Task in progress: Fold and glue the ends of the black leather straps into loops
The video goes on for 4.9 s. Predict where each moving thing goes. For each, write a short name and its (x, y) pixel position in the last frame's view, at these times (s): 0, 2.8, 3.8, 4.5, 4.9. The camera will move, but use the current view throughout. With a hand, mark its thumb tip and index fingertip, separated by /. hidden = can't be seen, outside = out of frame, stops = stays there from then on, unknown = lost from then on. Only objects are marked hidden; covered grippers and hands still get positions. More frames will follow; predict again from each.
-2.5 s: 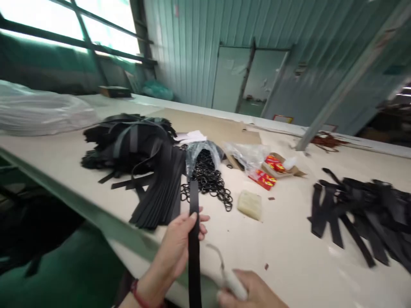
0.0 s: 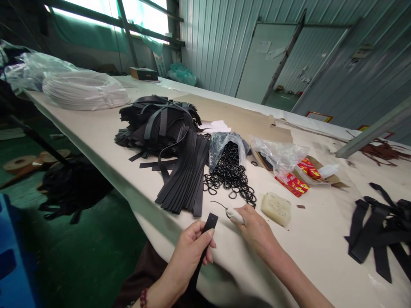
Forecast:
black leather strap: (202, 248) (209, 239) (225, 240) (226, 241) (232, 240)
white-handled hook tool: (235, 216) (239, 244) outside (259, 254) (254, 258)
black D-ring: hidden (205, 244) (231, 288) hidden hidden
left hand: (216, 228)/(213, 238) (212, 241)/(218, 246) (232, 253)/(239, 244) (239, 263)/(247, 256) (243, 261)/(246, 272)
right hand: (236, 217)/(232, 216) (214, 239)/(215, 238) (254, 302)/(240, 293) (238, 247)/(238, 263) (239, 252)/(242, 268)

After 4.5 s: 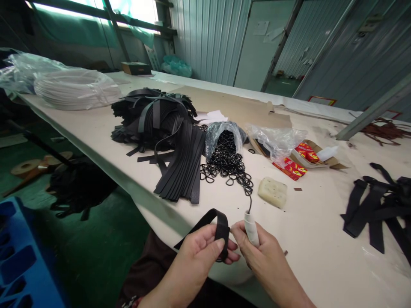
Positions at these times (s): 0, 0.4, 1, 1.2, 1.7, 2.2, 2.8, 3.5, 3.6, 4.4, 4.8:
black leather strap: (220, 221) (226, 220) (239, 217) (241, 218) (242, 220) (241, 218) (243, 211) (246, 200) (246, 199) (247, 207) (242, 203)
white-handled hook tool: (251, 230) (247, 235) (250, 278) (252, 281) (262, 268) (271, 256) (268, 234) (266, 254) (267, 253) (271, 266) (336, 198)
left hand: (231, 239)/(240, 233) (236, 237)/(239, 246) (243, 234)/(252, 235) (243, 237)/(255, 236) (245, 241)/(258, 239) (243, 241)/(255, 240) (246, 229)/(253, 235) (242, 216)/(257, 208) (241, 216)/(256, 209) (246, 229)/(258, 226) unknown
right hand: (230, 225)/(231, 240) (233, 231)/(236, 244) (258, 252)/(244, 243) (259, 247)/(247, 251) (262, 242)/(254, 255) (252, 243)/(248, 240) (256, 228)/(254, 228) (266, 238)/(255, 221) (267, 243)/(254, 221) (265, 245)/(257, 229) (323, 192)/(311, 189)

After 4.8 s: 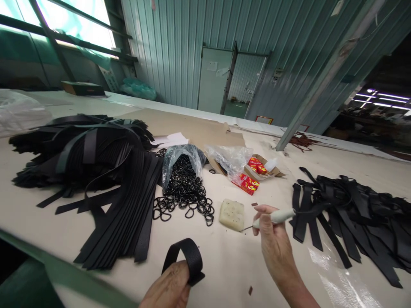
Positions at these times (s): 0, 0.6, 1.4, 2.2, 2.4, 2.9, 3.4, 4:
black leather strap: (190, 250) (184, 241) (179, 262) (186, 266) (177, 279) (163, 284) (165, 296) (166, 307)
white-handled hook tool: (274, 218) (238, 205) (271, 249) (236, 262) (228, 262) (265, 243) (196, 296) outside
right hand: (263, 215)/(256, 211) (227, 205)/(231, 207) (263, 235)/(246, 246) (228, 246)/(219, 258) (219, 247)/(211, 263) (245, 226)/(249, 250) (169, 307)/(172, 303) outside

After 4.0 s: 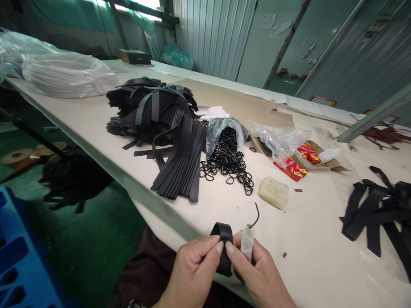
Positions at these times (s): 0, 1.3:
black leather strap: (224, 235) (268, 262)
white-handled hook tool: (247, 244) (294, 280)
left hand: (225, 244)/(236, 248) (274, 273)/(280, 295)
right hand: (227, 239)/(231, 254) (278, 267)/(271, 283)

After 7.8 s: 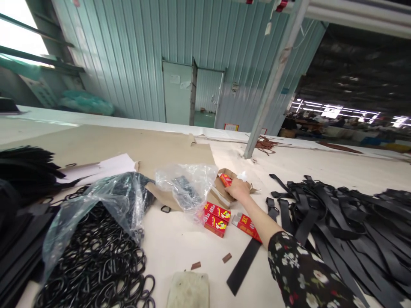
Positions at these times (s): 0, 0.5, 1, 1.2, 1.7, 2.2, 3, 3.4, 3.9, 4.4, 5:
red glue box: (226, 181) (241, 194) outside hidden hidden hidden hidden hidden hidden hidden outside
right hand: (229, 185)/(232, 181) (243, 201)/(241, 190) outside/(233, 301) outside outside outside outside outside unknown

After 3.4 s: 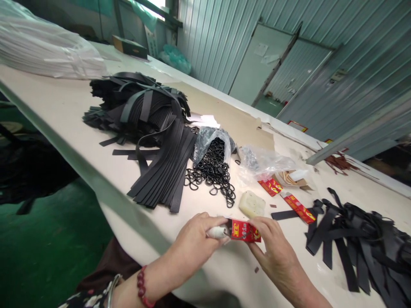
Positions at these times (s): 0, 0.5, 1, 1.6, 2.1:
white-handled hook tool: (216, 232) (214, 232) (206, 225) (219, 214) (235, 222)
red glue box: (245, 231) (238, 235) (244, 238) (271, 249) (317, 274)
small white glue bottle: hidden hidden (220, 229) (239, 231) (253, 248)
left hand: (221, 236)/(232, 227) (214, 236)/(229, 235) (207, 226)/(218, 228) (237, 221)/(228, 224) (263, 235)/(248, 234)
right hand: (251, 236)/(246, 224) (247, 240)/(239, 228) (248, 244)/(241, 232) (277, 260)/(272, 242) (243, 254)/(242, 238)

